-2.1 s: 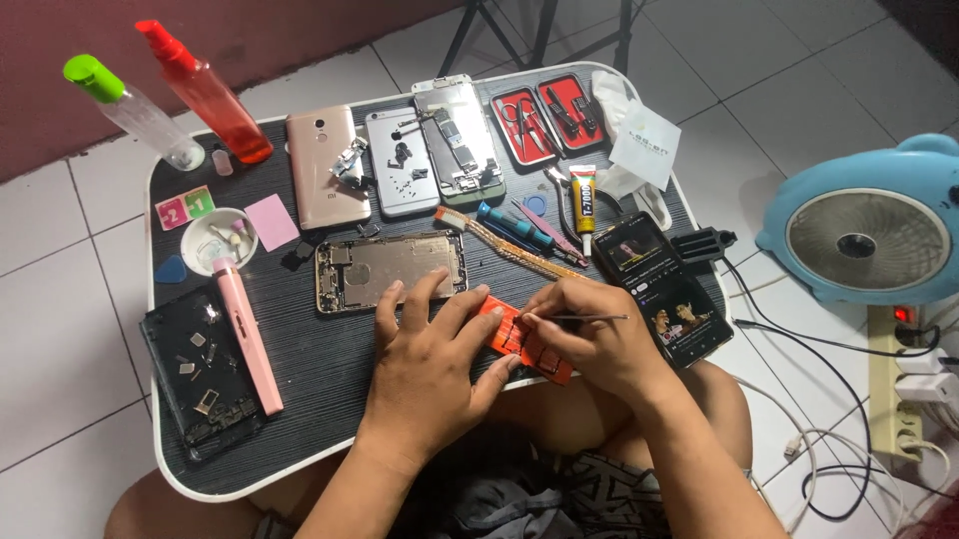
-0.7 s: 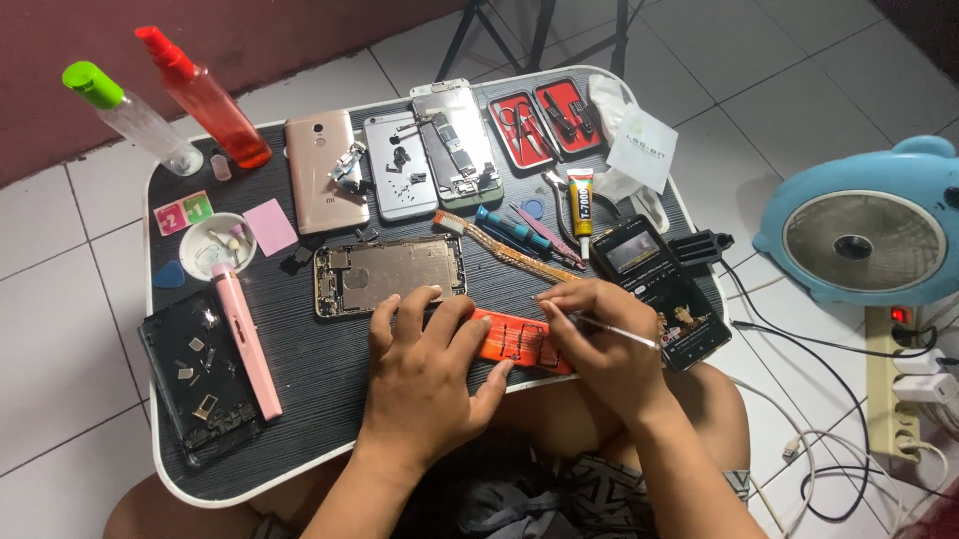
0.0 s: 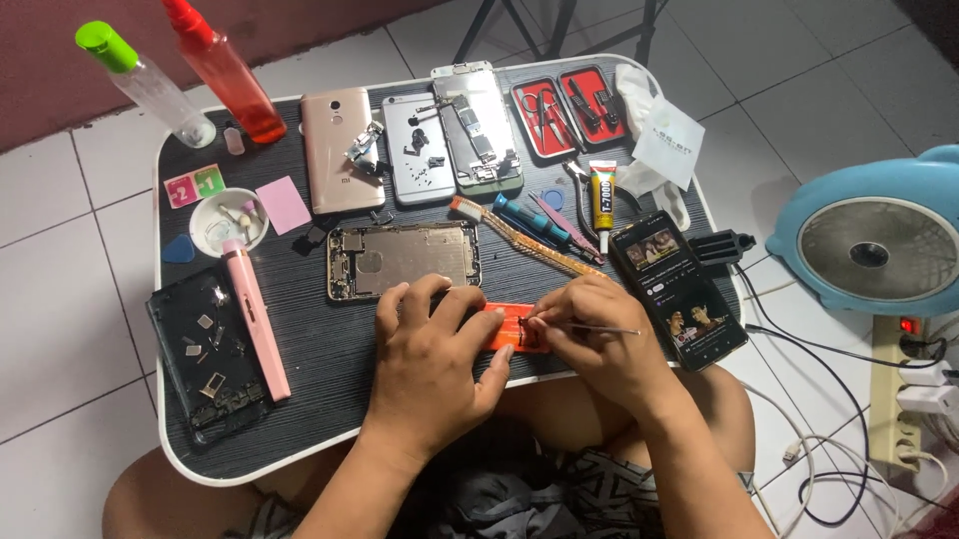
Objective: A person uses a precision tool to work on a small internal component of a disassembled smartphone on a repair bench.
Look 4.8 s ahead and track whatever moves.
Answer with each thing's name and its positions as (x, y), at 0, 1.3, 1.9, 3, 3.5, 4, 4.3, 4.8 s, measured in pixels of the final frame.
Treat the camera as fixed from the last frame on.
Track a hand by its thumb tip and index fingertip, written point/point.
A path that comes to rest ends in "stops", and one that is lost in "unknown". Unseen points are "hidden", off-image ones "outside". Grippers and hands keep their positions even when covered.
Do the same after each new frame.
thin metal precision tool: (587, 326) (585, 323) (584, 327) (585, 330) (587, 324) (583, 328) (586, 326) (616, 334)
right hand: (534, 326)/(553, 329) (533, 324)/(544, 325) (535, 328)/(542, 330) (537, 335)/(539, 336) (536, 327)/(541, 330) (535, 330)/(541, 328) (534, 330)/(546, 331) (555, 325)/(562, 327)

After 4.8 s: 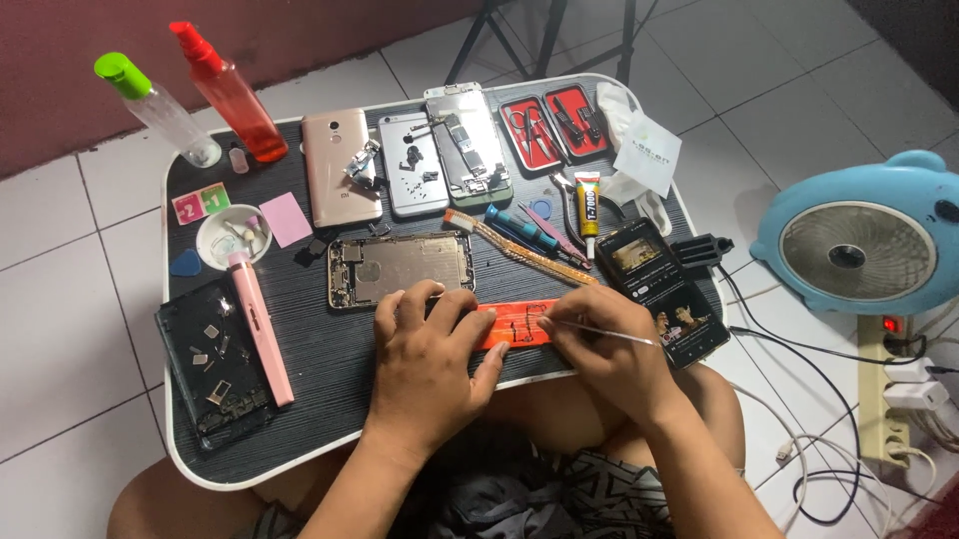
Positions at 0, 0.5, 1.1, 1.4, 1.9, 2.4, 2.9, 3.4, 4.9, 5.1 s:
thin metal precision tool: (602, 331) (583, 348) (570, 353) (566, 353) (574, 352) (572, 347) (580, 335) (596, 338) (578, 328) (577, 322)
left hand: (503, 349)/(488, 325) (502, 344)/(503, 311) (501, 345)/(501, 315) (501, 345)/(501, 315) (503, 341)/(500, 319) (505, 341)/(501, 318) (508, 345)/(503, 315) (529, 339)/(521, 327) (496, 329)/(499, 325) (488, 328)/(481, 319)
right hand: (545, 324)/(551, 326) (542, 337)/(545, 334) (532, 343)/(540, 344) (527, 338)/(539, 344) (539, 340)/(547, 346) (539, 334)/(542, 338) (545, 325)/(544, 324) (557, 328)/(558, 327) (528, 343)/(541, 306) (528, 344)/(542, 302)

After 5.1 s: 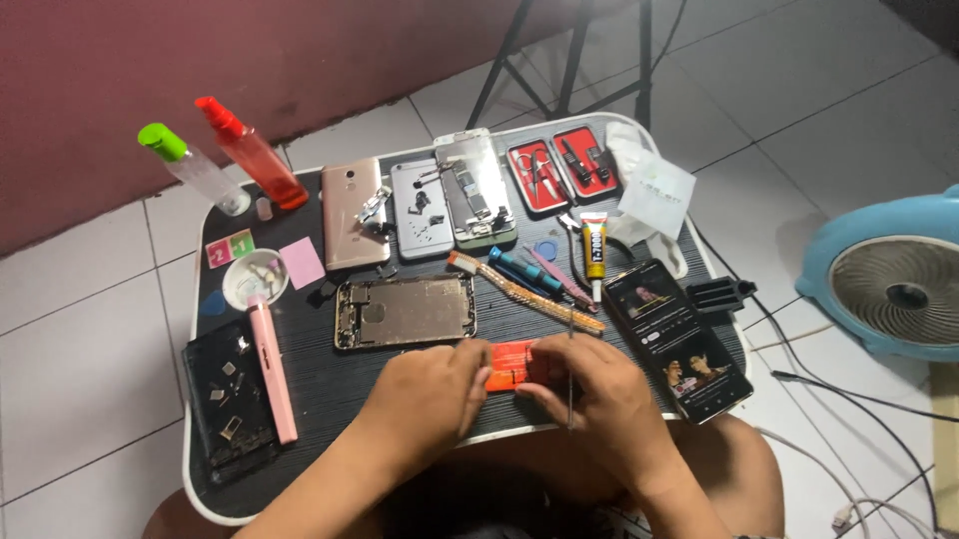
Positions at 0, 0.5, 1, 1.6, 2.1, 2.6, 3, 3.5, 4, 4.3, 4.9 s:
thin metal precision tool: (571, 371) (583, 371) (596, 376) (624, 395) (571, 400) (559, 396) (559, 396) (555, 390) (557, 394) stops
left hand: (484, 373)/(479, 363) (473, 331)/(471, 331) (484, 298)/(493, 266) (493, 323)/(484, 319) (491, 389)/(491, 357) (484, 391)/(488, 362) (486, 390)/(489, 364) (486, 391)/(491, 364) (488, 390)/(484, 359) stops
right hand: (520, 392)/(535, 350) (527, 395)/(542, 346) (535, 390)/(553, 344) (595, 360)/(574, 325) (546, 401)/(545, 380) (545, 398)/(534, 380) (552, 401)/(536, 386) (544, 399)/(532, 381) (546, 400)/(535, 387) stops

